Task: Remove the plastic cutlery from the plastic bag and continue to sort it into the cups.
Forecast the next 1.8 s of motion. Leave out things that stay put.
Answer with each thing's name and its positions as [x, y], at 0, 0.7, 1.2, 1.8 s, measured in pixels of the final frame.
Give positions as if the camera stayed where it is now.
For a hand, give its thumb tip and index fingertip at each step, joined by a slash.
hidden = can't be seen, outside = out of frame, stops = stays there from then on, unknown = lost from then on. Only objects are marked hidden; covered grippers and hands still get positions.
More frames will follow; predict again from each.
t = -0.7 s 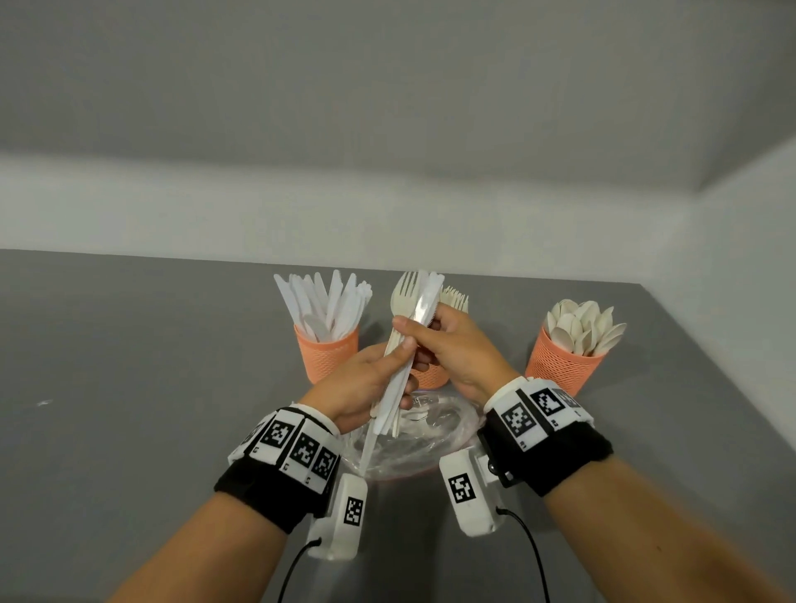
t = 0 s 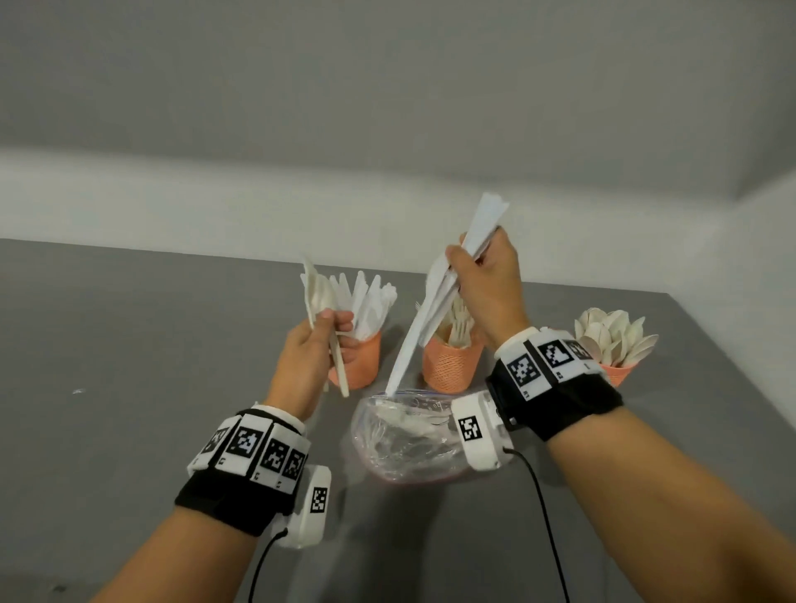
bunch of white plastic knives: [451, 279] [353, 303] hidden hidden
white plastic fork: [312, 311] [272, 305] [297, 316] [466, 274]
white plastic spoon: [333, 338] [299, 329] [323, 335] [399, 333]
left hand: [327, 307]/[356, 320] [288, 306]/[316, 307] [327, 322]/[324, 298] [428, 325]/[427, 313]
right hand: [452, 244]/[460, 242] [335, 284]/[348, 277] [362, 294]/[345, 295] [499, 231]/[490, 216]

